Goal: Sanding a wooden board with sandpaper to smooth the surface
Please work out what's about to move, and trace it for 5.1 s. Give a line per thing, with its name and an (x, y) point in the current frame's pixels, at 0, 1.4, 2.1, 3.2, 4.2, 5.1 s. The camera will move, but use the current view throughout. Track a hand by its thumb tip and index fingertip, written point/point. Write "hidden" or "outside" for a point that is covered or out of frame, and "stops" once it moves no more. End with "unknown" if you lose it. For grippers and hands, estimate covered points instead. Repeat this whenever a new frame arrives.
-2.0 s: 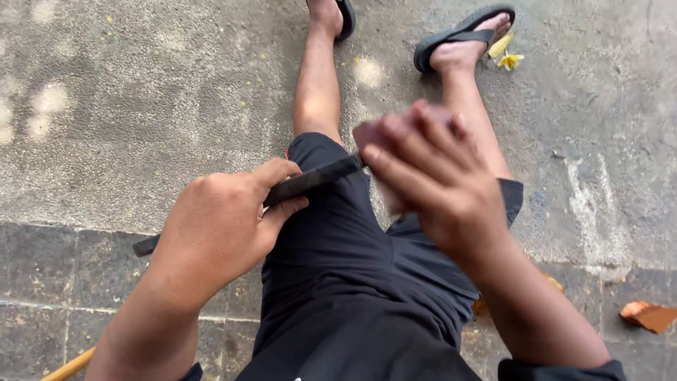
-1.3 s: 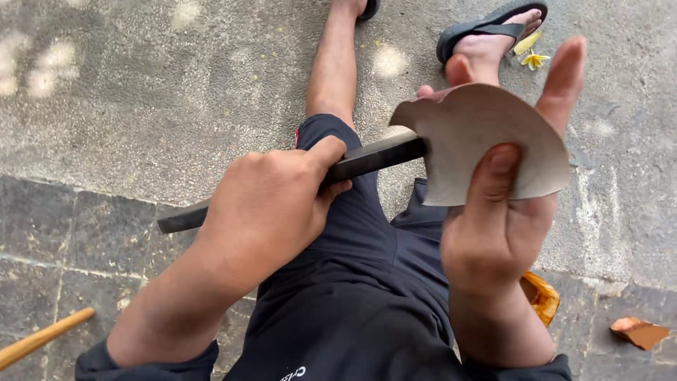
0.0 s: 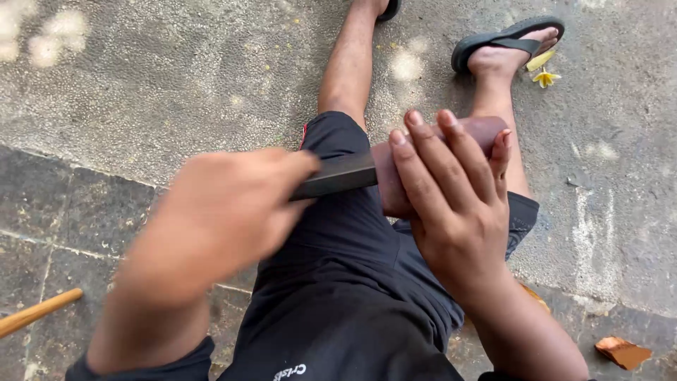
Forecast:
black wooden board: (323, 179) (377, 136) (349, 182) (354, 194) (366, 199) (371, 199)
reddish sandpaper sheet: (428, 161) (400, 183) (368, 174) (376, 228) (356, 155) (335, 260)
left hand: (297, 197)/(307, 171) (281, 140)/(285, 126) (273, 166)/(275, 167) (296, 186)/(291, 175) (294, 185)/(294, 177) (273, 178)/(293, 180)
right hand: (401, 172)/(398, 126) (388, 195)/(382, 166) (371, 169)/(364, 146) (361, 237)/(355, 207) (344, 156)/(341, 156) (328, 271)/(311, 241)

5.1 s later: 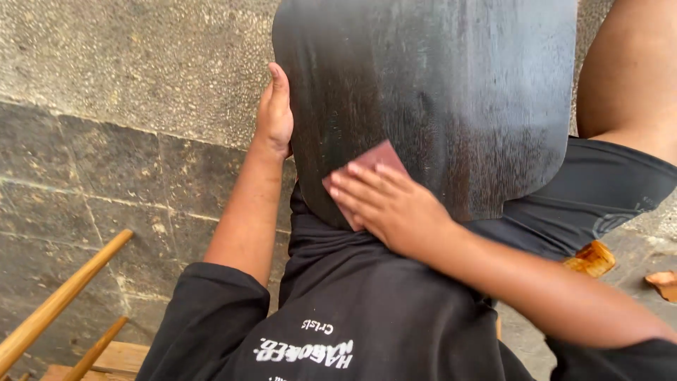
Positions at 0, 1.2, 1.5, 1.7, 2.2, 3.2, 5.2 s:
black wooden board: (423, 93) (402, 92) (406, 81) (393, 73) (406, 75) (424, 85) (444, 2)
reddish sandpaper sheet: (367, 182) (464, 130) (493, 193) (609, 228) (531, 302) hidden hidden
left hand: (273, 74)/(308, 64) (309, 77)/(309, 59) (307, 71)/(315, 61) (308, 71)/(316, 63) (320, 71)/(321, 62) (324, 58)/(321, 56) outside
right hand: (356, 209)/(332, 173) (425, 182)/(446, 102) (489, 230)/(486, 195) (644, 256)/(647, 245) (588, 297)/(605, 303) (415, 17)/outside (578, 17)/outside

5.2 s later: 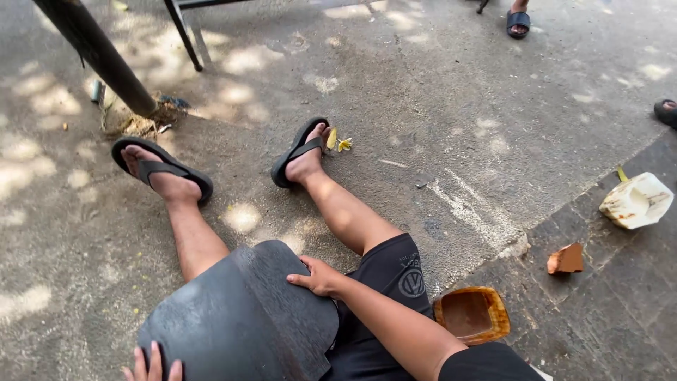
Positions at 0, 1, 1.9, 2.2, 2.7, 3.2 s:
black wooden board: (241, 323) (229, 334) (245, 376) (242, 374) outside (231, 380)
left hand: (181, 360)/(175, 354) outside/(247, 373) outside/(292, 380) (190, 308)/(167, 300) (275, 341)/(270, 309) outside
right hand: (291, 281)/(290, 266) (282, 271)/(287, 264) (299, 300)/(296, 297) (295, 306)/(292, 306) (296, 303)/(290, 303) (308, 282)/(286, 307)

